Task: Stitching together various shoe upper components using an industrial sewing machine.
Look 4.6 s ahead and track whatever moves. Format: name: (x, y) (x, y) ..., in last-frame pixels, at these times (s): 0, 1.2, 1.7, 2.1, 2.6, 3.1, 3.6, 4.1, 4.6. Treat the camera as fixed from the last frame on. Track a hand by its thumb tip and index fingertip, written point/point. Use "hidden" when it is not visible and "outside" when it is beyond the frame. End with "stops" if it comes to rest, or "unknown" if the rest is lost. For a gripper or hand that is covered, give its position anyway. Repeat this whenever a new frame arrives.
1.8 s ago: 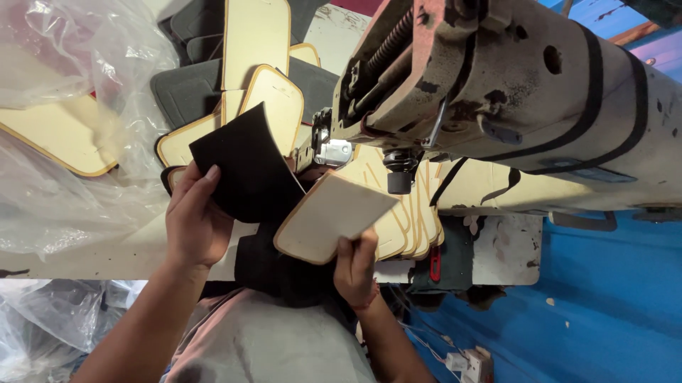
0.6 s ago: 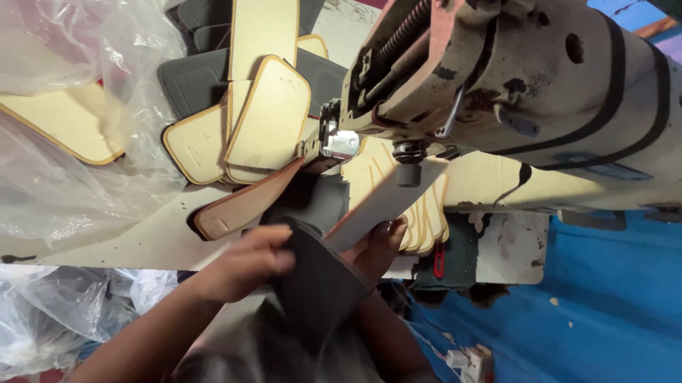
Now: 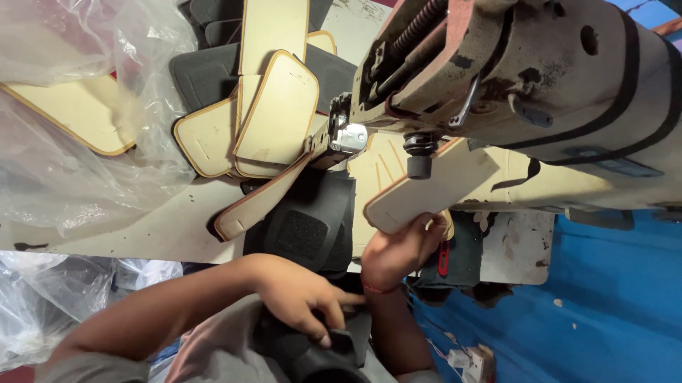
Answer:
black shoe tongue panel: (314, 346) (314, 163) (296, 155) hidden hidden hidden hidden hidden hidden
cream tongue lining with tan edge: (429, 186) (312, 224) (304, 210) (304, 208) (299, 210) (297, 202) (297, 198) (296, 190) (295, 184)
left hand: (322, 349)/(327, 344) (296, 212)/(307, 186) (267, 173)/(296, 165) (253, 188)/(290, 179) (275, 201)/(294, 188) (288, 194)/(295, 175) (284, 182)/(293, 161) (288, 170)/(294, 147) (287, 164)/(297, 144)
right hand: (432, 219)/(431, 210) (352, 251)/(359, 236) (332, 232)/(338, 219) (334, 234)/(341, 219) (332, 238)/(338, 221) (337, 215)/(325, 208) (336, 208)/(324, 201) (379, 207)/(379, 192) (534, 200)/(569, 199)

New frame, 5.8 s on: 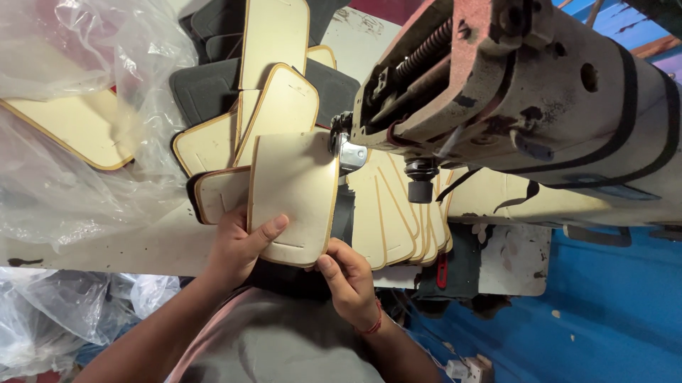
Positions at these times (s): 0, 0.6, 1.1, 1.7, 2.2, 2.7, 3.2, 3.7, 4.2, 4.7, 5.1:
cream tongue lining with tan edge: (293, 198) (294, 175) (297, 148) (300, 119) (283, 128) (277, 159) (283, 152) (284, 141) (278, 140) (278, 142) (280, 125)
left hand: (281, 220)/(287, 209) (287, 216)/(293, 190) (291, 180)/(298, 156) (296, 142)/(300, 115) (291, 143)/(284, 124) (293, 198)/(296, 198) (306, 176)/(306, 167) (310, 162)/(315, 164) (286, 157)/(305, 158) (289, 159)/(311, 165) (301, 143)/(307, 139)
right hand: (322, 259)/(308, 255) (331, 234)/(318, 238) (335, 203)/(320, 205) (318, 234)/(311, 233) (314, 240)/(310, 237) (314, 241)/(311, 238) (314, 240)/(312, 237) (315, 240)/(311, 236) (314, 241)/(312, 238) (323, 245)/(323, 240) (551, 223)/(580, 219)

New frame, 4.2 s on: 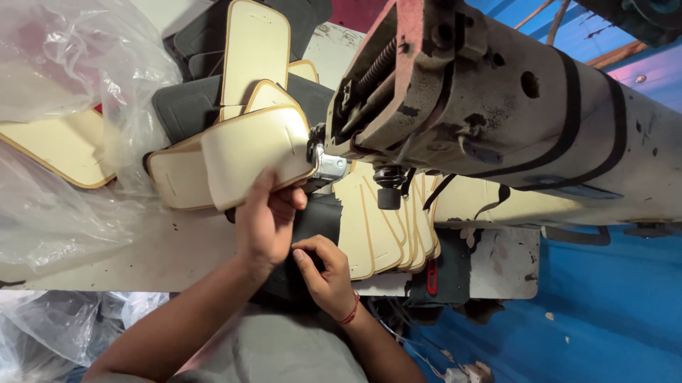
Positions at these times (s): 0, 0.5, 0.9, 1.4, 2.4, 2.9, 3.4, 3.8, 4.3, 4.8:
cream tongue lining with tan edge: (257, 155) (257, 157) (256, 141) (258, 143) (268, 199) (274, 196) (274, 204) (276, 196) (278, 166) (279, 132)
left hand: (267, 171)/(286, 171) (271, 173)/(293, 178) (280, 158)/(287, 153) (285, 170)/(288, 163) (300, 189)/(325, 188) (349, 298)/(348, 294) (259, 214)/(254, 192) (274, 235)/(261, 201) (277, 200)/(260, 165) (279, 155)/(261, 124)
right hand: (298, 253)/(296, 249) (307, 257)/(307, 251) (531, 229)/(559, 224) (511, 235)/(544, 226) (532, 225)/(559, 223) (485, 240)/(500, 233) (300, 258)/(293, 255) (313, 242)/(304, 248) (318, 210)/(311, 221) (541, 233)/(556, 234)

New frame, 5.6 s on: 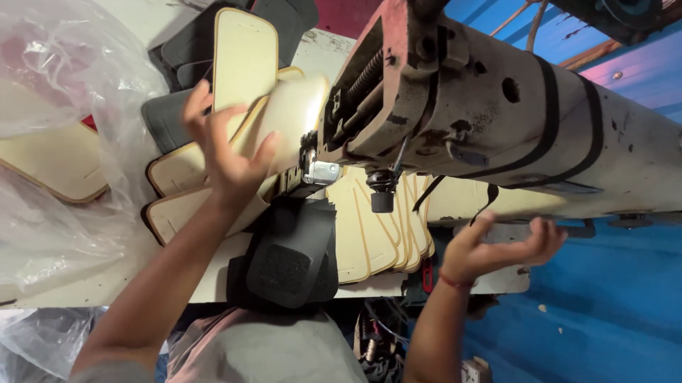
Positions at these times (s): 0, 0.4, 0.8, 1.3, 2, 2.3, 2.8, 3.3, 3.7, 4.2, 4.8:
cream tongue lining with tan edge: (290, 123) (279, 143) stops
cream tongue lining with tan edge: (350, 234) (350, 234) (358, 239) (385, 247) (281, 266) (276, 264) (267, 259) (259, 238) (259, 233) stops
black shoe tongue panel: (288, 255) (288, 255) (294, 267) (290, 270) (280, 213) (281, 209) hidden hidden hidden hidden hidden
left hand: (275, 132)/(242, 108) (286, 261)/(270, 224) (293, 265)/(274, 212) (280, 262)/(276, 233) (260, 255)/(274, 235) (261, 256)/(273, 234) (258, 250)/(263, 225) (252, 225)/(249, 197) (253, 218)/(249, 189) (250, 215)/(248, 187) (254, 254)/(260, 233)
right hand: (493, 212)/(533, 218) (346, 267)/(372, 245) (346, 267)/(365, 247) (398, 262)/(400, 247) (312, 283)/(323, 258) (308, 282)/(319, 258) (309, 267)/(317, 243) (304, 241)/(296, 235) (502, 244)/(515, 240) (516, 236)/(534, 228) (298, 279)/(288, 278)

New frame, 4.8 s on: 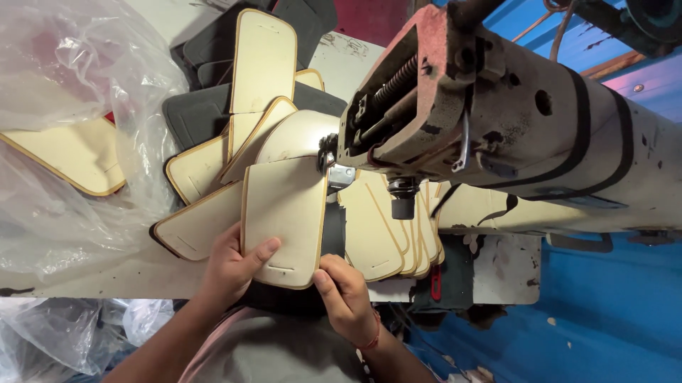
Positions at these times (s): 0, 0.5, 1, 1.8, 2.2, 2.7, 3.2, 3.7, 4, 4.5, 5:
cream tongue lining with tan edge: (283, 221) (286, 211) (289, 183) (290, 130) (279, 116) (256, 173) (252, 146) (253, 154) (259, 179) (264, 166) (263, 162)
left hand: (274, 245)/(279, 226) (276, 238)/(280, 216) (279, 211)/(284, 184) (284, 155)/(282, 132) (283, 143)/(275, 123) (289, 206)/(292, 198) (281, 187)/(282, 180) (282, 192)/(285, 187) (294, 197)/(293, 194) (304, 181)/(298, 170) (301, 177)/(305, 173)
right hand: (317, 272)/(307, 271) (321, 266)/(311, 276) (323, 239)/(310, 251) (306, 249)/(295, 254) (304, 260)/(298, 261) stops

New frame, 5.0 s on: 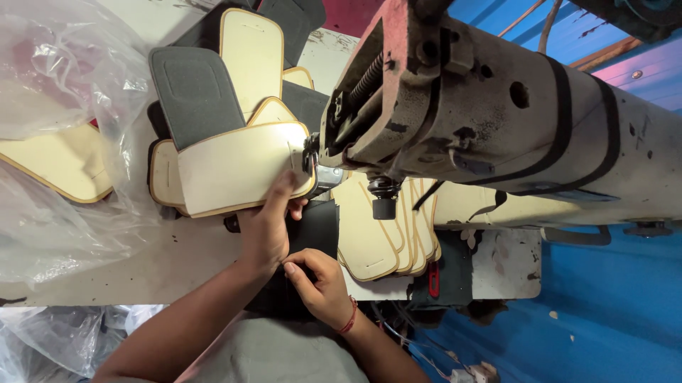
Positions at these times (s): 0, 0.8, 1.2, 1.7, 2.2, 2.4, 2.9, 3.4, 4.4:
cream tongue lining with tan edge: (245, 168) (258, 178) (265, 201) (277, 195) (277, 207) (276, 209) (276, 188) (276, 156) (271, 116)
left hand: (285, 181)/(290, 177) (262, 192)/(298, 216) (282, 206)/(323, 216) (326, 303)/(343, 285) (273, 226)/(252, 188) (270, 228)/(250, 189) (267, 219)/(241, 181) (267, 184)/(240, 148) (269, 142)/(245, 110)
right hand: (289, 265)/(287, 265) (298, 275)/(294, 263) (298, 276)/(295, 254) (304, 281)/(296, 267) (305, 254)/(285, 237) (312, 254)/(293, 248) (312, 235)/(303, 244) (318, 218)/(306, 217) (519, 228)/(549, 224)

